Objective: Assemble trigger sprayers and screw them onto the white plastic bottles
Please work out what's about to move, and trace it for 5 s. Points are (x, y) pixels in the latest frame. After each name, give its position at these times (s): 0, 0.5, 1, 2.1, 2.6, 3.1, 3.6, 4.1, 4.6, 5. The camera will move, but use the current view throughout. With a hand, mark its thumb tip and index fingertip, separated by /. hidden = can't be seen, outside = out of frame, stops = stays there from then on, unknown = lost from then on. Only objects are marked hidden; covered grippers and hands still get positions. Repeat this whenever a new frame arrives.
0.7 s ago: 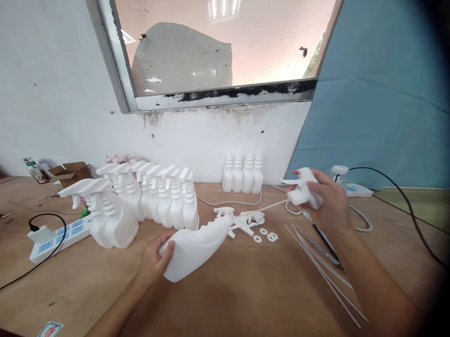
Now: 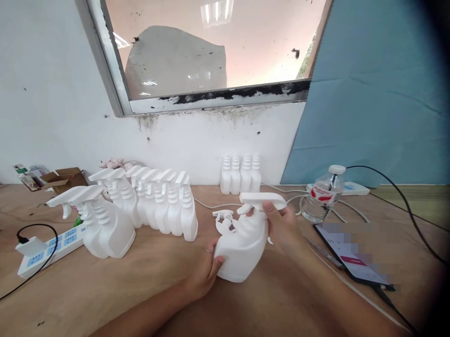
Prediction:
white plastic bottle: (240, 251) (227, 256) (225, 252) (227, 258) (237, 261) (250, 267) (211, 262) (132, 241) (131, 231) (132, 232)
white trigger sprayer: (261, 203) (229, 213) (226, 210) (228, 218) (240, 217) (246, 223) (206, 229) (107, 208) (110, 197) (110, 196)
left hand: (221, 253)/(223, 241) (233, 224)/(231, 206) (222, 208)/(229, 212) (232, 221)/(232, 209) unknown
right hand: (264, 200)/(254, 205) (236, 223)/(222, 219) (228, 228)/(221, 213) (235, 232)/(224, 221) (232, 239)/(229, 228) (240, 252)/(238, 244) (222, 264)/(216, 237) (228, 284)/(214, 278) (230, 283)/(216, 282) (245, 253)/(238, 255)

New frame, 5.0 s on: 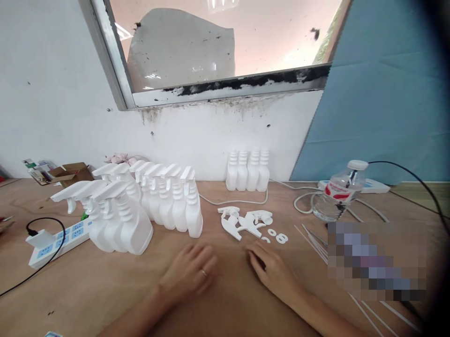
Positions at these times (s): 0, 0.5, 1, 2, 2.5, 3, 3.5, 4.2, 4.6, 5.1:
white trigger sprayer: (231, 226) (231, 234) (230, 244) (241, 264) stops
small white ring gasket: (265, 239) (260, 240) (252, 244) (247, 244) (247, 246) (236, 255) hidden hidden hidden hidden
left hand: (209, 270)/(215, 261) (228, 239)/(236, 229) (230, 244)/(229, 228) (247, 273)/(243, 237) (246, 277)/(243, 237) (247, 276)/(244, 241) (241, 273)/(240, 258) (241, 273)/(244, 264) stops
right hand: (252, 253)/(245, 254) (262, 243)/(263, 247) (254, 245)/(255, 246) (251, 246)/(254, 243) (252, 249)/(253, 246) (246, 263)/(241, 261) (248, 265)/(241, 262) (247, 267)/(236, 260) (247, 266)/(237, 262) (249, 268)/(238, 267)

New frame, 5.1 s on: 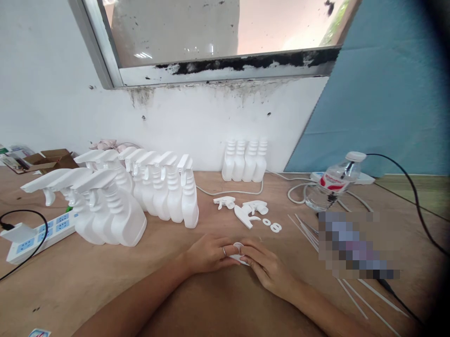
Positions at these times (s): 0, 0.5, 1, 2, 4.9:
white trigger sprayer: (238, 254) (240, 251) (235, 238) (233, 241) (229, 243)
left hand: (240, 265)/(238, 254) (239, 262)/(235, 250) (232, 246)/(231, 232) (234, 254)/(233, 237) (234, 253)/(232, 243)
right hand: (247, 258)/(237, 258) (241, 260)/(233, 241) (274, 222)/(268, 217) (310, 208)/(308, 205) (232, 231)/(231, 239)

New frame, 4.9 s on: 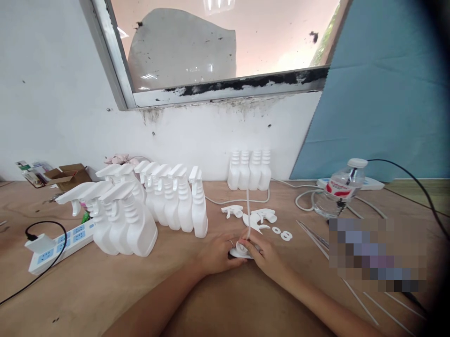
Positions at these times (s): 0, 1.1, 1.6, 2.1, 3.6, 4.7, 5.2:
white trigger sprayer: (240, 252) (241, 251) (241, 252) (241, 251) (242, 251) (255, 239) (329, 215)
thin white dip tube: (249, 214) (245, 214) (246, 214) (247, 213) (246, 213) (230, 201) (277, 198)
left hand: (246, 262)/(243, 252) (247, 262)/(245, 252) (247, 262)/(245, 252) (247, 263)/(244, 253) (247, 263)/(247, 249) (255, 245)/(256, 237) (246, 188)/(239, 181)
right hand: (242, 239)/(243, 247) (243, 240)/(245, 249) (243, 239)/(245, 249) (243, 240)/(245, 249) (243, 239)/(246, 250) (262, 249)/(257, 234) (334, 211)/(327, 208)

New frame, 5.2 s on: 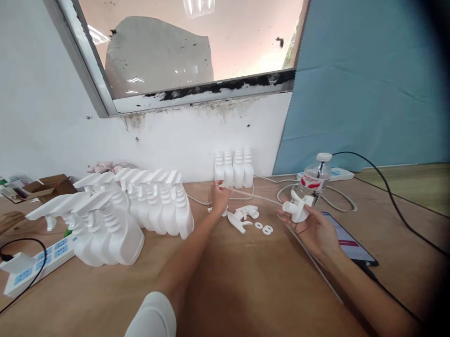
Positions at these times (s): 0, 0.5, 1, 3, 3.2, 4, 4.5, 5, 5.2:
white trigger sprayer: (298, 208) (305, 203) (348, 198) (223, 205) (225, 200) (219, 201) (224, 203) stops
white plastic bottle: (219, 171) (215, 171) (233, 229) (223, 248) (222, 248) stops
thin white dip tube: (255, 196) (260, 193) (300, 190) hidden hidden hidden hidden hidden hidden
left hand: (229, 188)/(222, 181) (219, 176)/(215, 175) (230, 248)/(218, 220) (219, 259)/(211, 230) (202, 227)/(191, 198) (216, 204)/(213, 197) (222, 205)/(218, 201) stops
right hand: (301, 204)/(296, 201) (302, 208)/(305, 203) (350, 200)/(345, 194) (220, 216)/(216, 227) (223, 213)/(218, 220) (225, 219)/(216, 210) (222, 217)/(217, 201) (224, 217)/(220, 212) (222, 219)/(219, 214)

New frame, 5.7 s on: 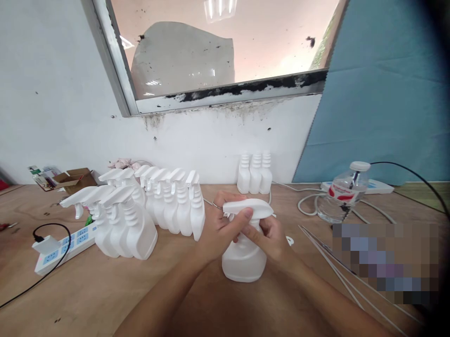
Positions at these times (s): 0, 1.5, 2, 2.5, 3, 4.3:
white trigger sprayer: (248, 209) (244, 209) (250, 209) (250, 226) (143, 210) (122, 206)
white plastic bottle: (244, 257) (243, 258) (245, 260) (247, 277) (163, 251) (147, 244)
left hand: (249, 212)/(241, 204) (241, 219)/(233, 201) (241, 272)/(239, 247) (240, 286)/(240, 254) (166, 263)/(151, 259) (239, 227)/(240, 210)
right hand: (244, 225)/(237, 215) (241, 220)/(238, 210) (246, 228)/(236, 227) (243, 250)/(231, 246) (236, 279)/(224, 257) (279, 239)/(273, 235)

